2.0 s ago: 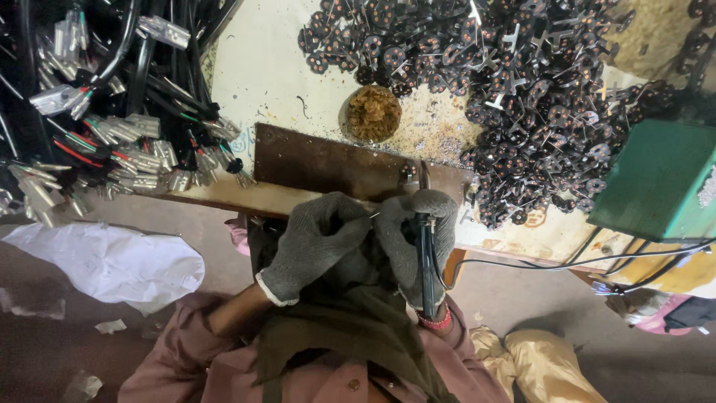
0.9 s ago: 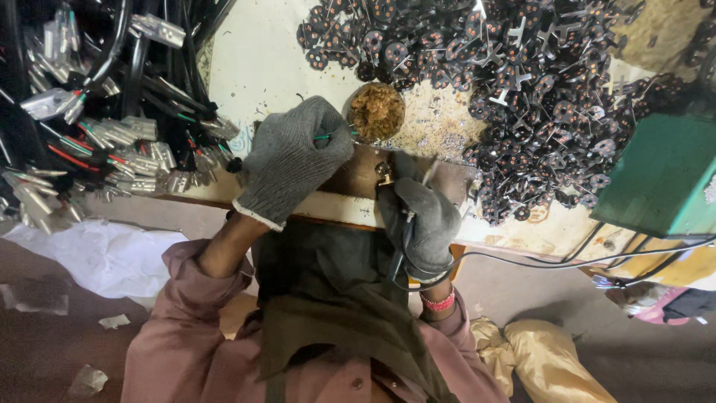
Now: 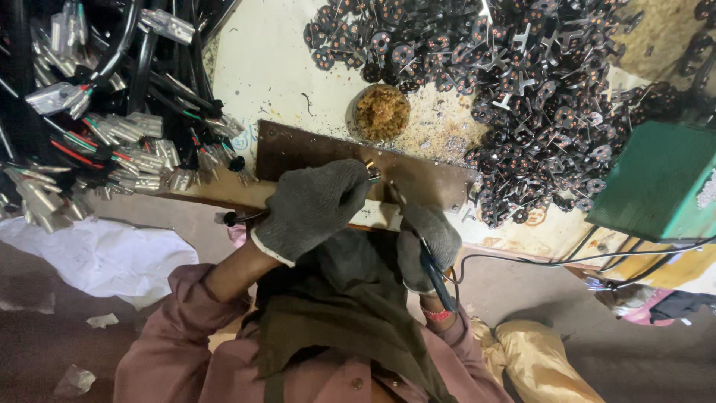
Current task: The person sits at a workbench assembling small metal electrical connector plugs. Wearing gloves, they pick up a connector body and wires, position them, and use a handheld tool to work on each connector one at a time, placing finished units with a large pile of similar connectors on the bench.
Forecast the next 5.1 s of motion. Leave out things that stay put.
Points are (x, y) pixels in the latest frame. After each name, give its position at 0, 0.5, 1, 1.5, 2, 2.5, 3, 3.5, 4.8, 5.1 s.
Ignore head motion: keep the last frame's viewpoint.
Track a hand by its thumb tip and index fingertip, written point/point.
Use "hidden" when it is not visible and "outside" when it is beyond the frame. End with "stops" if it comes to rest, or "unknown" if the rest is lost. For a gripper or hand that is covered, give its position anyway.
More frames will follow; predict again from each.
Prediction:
blue-handled soldering iron: (426, 253) (414, 245) (415, 244) (415, 242) (413, 246) (414, 243) (412, 240) (417, 239) (406, 245) (416, 255)
black cable with coloured wires: (257, 215) (258, 214) (257, 217) (259, 217) (259, 216) (259, 217) (260, 217) (258, 216) (373, 192) (374, 189)
black connector disc with metal tab: (371, 171) (371, 171) (371, 171) (371, 171) hidden hidden hidden hidden (383, 182) (386, 183)
left hand: (366, 183)/(359, 179) (367, 191)/(363, 180) (370, 188)/(361, 189) (368, 186)/(361, 187) (368, 188)/(362, 188) (370, 187)/(360, 188) (369, 190)/(361, 190) (370, 188)/(363, 188) (381, 189)/(371, 184) (379, 189)/(370, 185)
right hand: (403, 224)/(409, 208) (389, 225)/(398, 212) (390, 224)/(399, 214) (389, 222)/(397, 211) (389, 228)/(397, 215) (390, 214)/(399, 205) (397, 214)/(403, 202) (410, 214)/(412, 197) (385, 222)/(398, 216) (382, 232)/(400, 221)

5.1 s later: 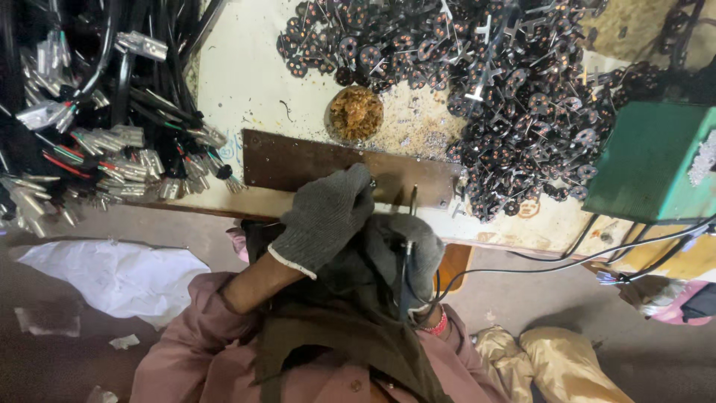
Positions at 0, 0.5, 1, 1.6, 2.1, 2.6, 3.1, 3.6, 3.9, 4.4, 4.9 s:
blue-handled soldering iron: (408, 253) (415, 239) (423, 229) (429, 238) (423, 231) (403, 232) (394, 226) (395, 226) (398, 220) (403, 262) (397, 253)
black cable with coloured wires: (362, 191) (363, 186) (368, 192) (351, 178) (319, 106) (349, 201) (357, 225) (364, 207) (364, 201) (364, 190) (363, 192)
black connector disc with metal tab: (373, 184) (358, 181) (357, 183) (345, 165) (317, 105) (342, 180) (360, 195) (365, 194) (366, 186) stops
left hand: (367, 190)/(357, 187) (356, 212)/(360, 197) (354, 216)/(356, 201) (347, 190)/(341, 180) (329, 129)/(323, 129) (340, 202)/(334, 194) (354, 218)/(356, 202) (357, 197)/(353, 188) (354, 200)/(354, 181) (357, 195)/(351, 180) (359, 203)/(356, 187)
right hand: (374, 232)/(390, 220) (374, 214)/(397, 204) (384, 209)/(410, 193) (388, 214)/(421, 200) (392, 202)/(414, 196) (368, 205)/(391, 194) (361, 215)/(375, 189) (372, 203)/(378, 185) (362, 203)/(377, 182) (391, 235)/(398, 226) (377, 228)/(387, 226)

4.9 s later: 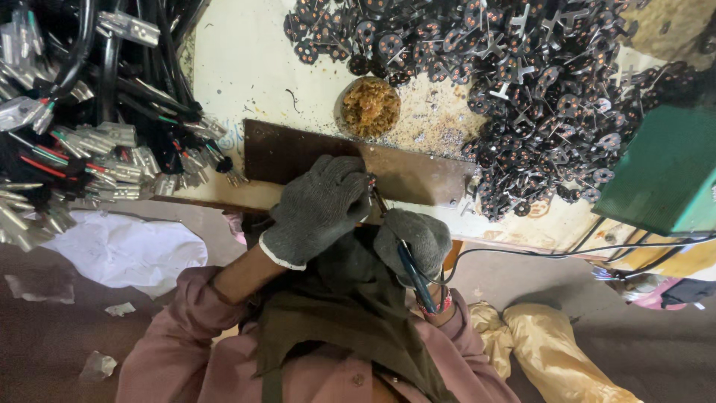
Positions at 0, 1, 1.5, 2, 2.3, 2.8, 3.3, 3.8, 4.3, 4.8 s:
blue-handled soldering iron: (403, 250) (407, 248) (404, 248) (405, 246) (402, 248) (451, 250) (450, 226) (433, 212) (445, 209) (414, 229)
black cable with coloured wires: (370, 186) (372, 183) hidden hidden hidden (234, 221) stops
black connector disc with metal tab: (370, 180) (372, 178) (374, 182) (372, 181) (372, 183) (340, 174) stops
left hand: (366, 197)/(364, 182) (366, 191)/(360, 182) (366, 196)/(360, 185) (366, 195)/(361, 186) (364, 195)/(360, 187) (329, 184)/(323, 175) (333, 177)/(327, 173) (334, 177)/(328, 176) stops
right hand: (383, 222)/(394, 223) (394, 218)/(402, 218) (382, 225)/(394, 219) (384, 227)/(395, 217) (388, 229)/(400, 216) (429, 204)/(433, 190) (430, 173)/(442, 166) (410, 177)/(428, 167) (420, 172)/(438, 156) (417, 201)/(414, 186)

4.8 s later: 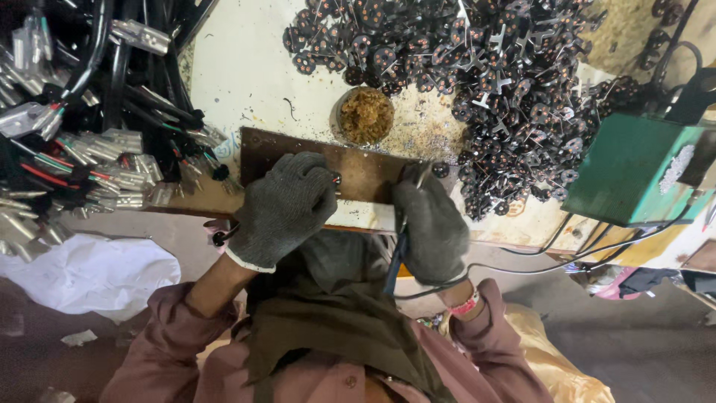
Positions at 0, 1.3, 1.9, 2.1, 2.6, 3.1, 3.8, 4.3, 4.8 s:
blue-handled soldering iron: (404, 231) (416, 226) (423, 217) (424, 216) (448, 229) (435, 241) (414, 238) (417, 245) (422, 244)
black cable with coloured wires: (227, 233) (303, 213) hidden hidden hidden hidden hidden hidden hidden
black cable with coloured wires: hidden hidden hidden hidden (376, 194) (345, 203) (346, 206) (352, 213) (369, 221)
black connector disc with metal tab: (337, 179) (345, 200) hidden hidden hidden hidden hidden hidden hidden
left hand: (329, 186)/(326, 181) (297, 226)/(298, 202) (380, 47)/(414, 8) outside (317, 225)/(334, 190) (338, 211)/(331, 203) (339, 214)/(339, 199) (342, 215)/(341, 206) (350, 231)/(350, 214)
right hand: (405, 204)/(403, 190) (391, 194)/(413, 192) (399, 187)/(414, 183) (401, 185)/(415, 183) (410, 207)/(418, 199) (413, 214)/(422, 184) (369, 217)/(406, 197) (366, 220)/(405, 206) (374, 227)/(404, 213)

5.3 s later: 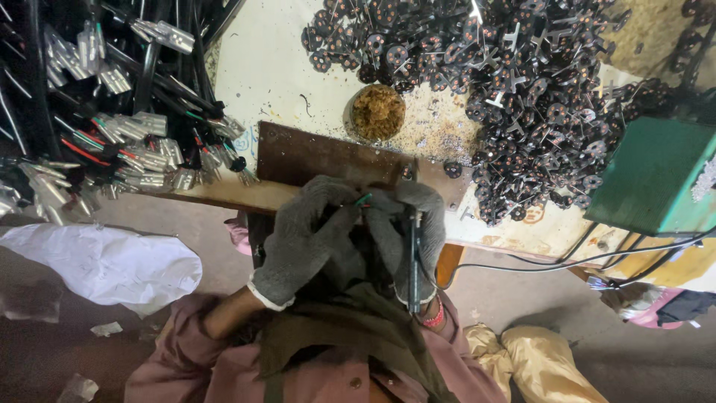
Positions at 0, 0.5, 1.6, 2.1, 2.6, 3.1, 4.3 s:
blue-handled soldering iron: (414, 237) (440, 237) (437, 225) (400, 221) (432, 249) (404, 251) (406, 251)
black cable with coloured wires: (358, 201) (376, 217) (343, 154) (251, 218) (254, 213) stops
black connector disc with metal tab: (407, 172) (407, 172) (405, 183) (377, 178) stops
left hand: (354, 214)/(354, 200) (367, 224)/(367, 218) (339, 157)/(330, 156) (354, 187)/(347, 181) (359, 186)/(350, 184) (367, 189)/(352, 188) (365, 194)/(364, 180)
right hand: (373, 213)/(391, 200) (389, 217)/(422, 196) (413, 194)/(432, 189) (362, 189)/(395, 177) (405, 216)/(408, 210) (386, 233)/(394, 222) (383, 234)/(393, 225)

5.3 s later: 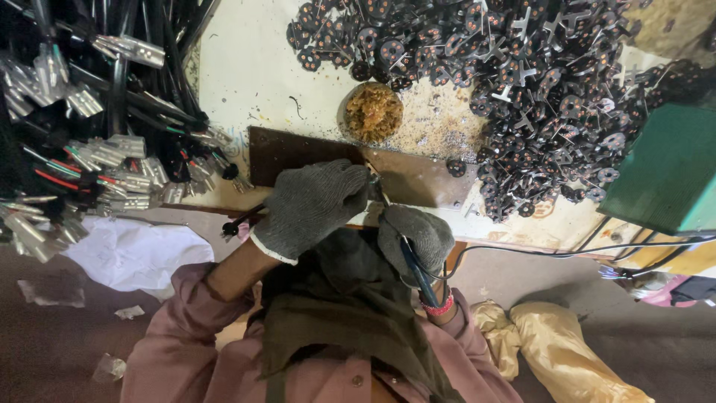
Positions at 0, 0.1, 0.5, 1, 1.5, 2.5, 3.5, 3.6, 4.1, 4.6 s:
blue-handled soldering iron: (405, 245) (405, 245) (414, 244) (451, 230) (434, 219) (416, 235) (430, 225) (425, 225) (417, 217) (423, 220)
black cable with coloured wires: (253, 213) (253, 212) (253, 211) (248, 213) (262, 215) (367, 199) (373, 204) (372, 198) (370, 183) (372, 198)
left hand: (364, 189)/(360, 181) (363, 187)/(358, 184) (363, 188)/(358, 185) (358, 197)/(359, 185) (375, 203)/(369, 189) (355, 208)/(361, 193) (362, 214)/(362, 203) (361, 208)/(358, 202) (362, 206)/(358, 199) (363, 204)/(359, 195)
right hand: (384, 223)/(396, 217) (383, 225)/(394, 217) (399, 218)/(405, 210) (429, 208)/(438, 186) (404, 190)/(424, 175) (390, 219)/(411, 200) (380, 204)/(416, 179) (376, 211)/(418, 189) (391, 195)/(409, 178) (380, 207)/(412, 180)

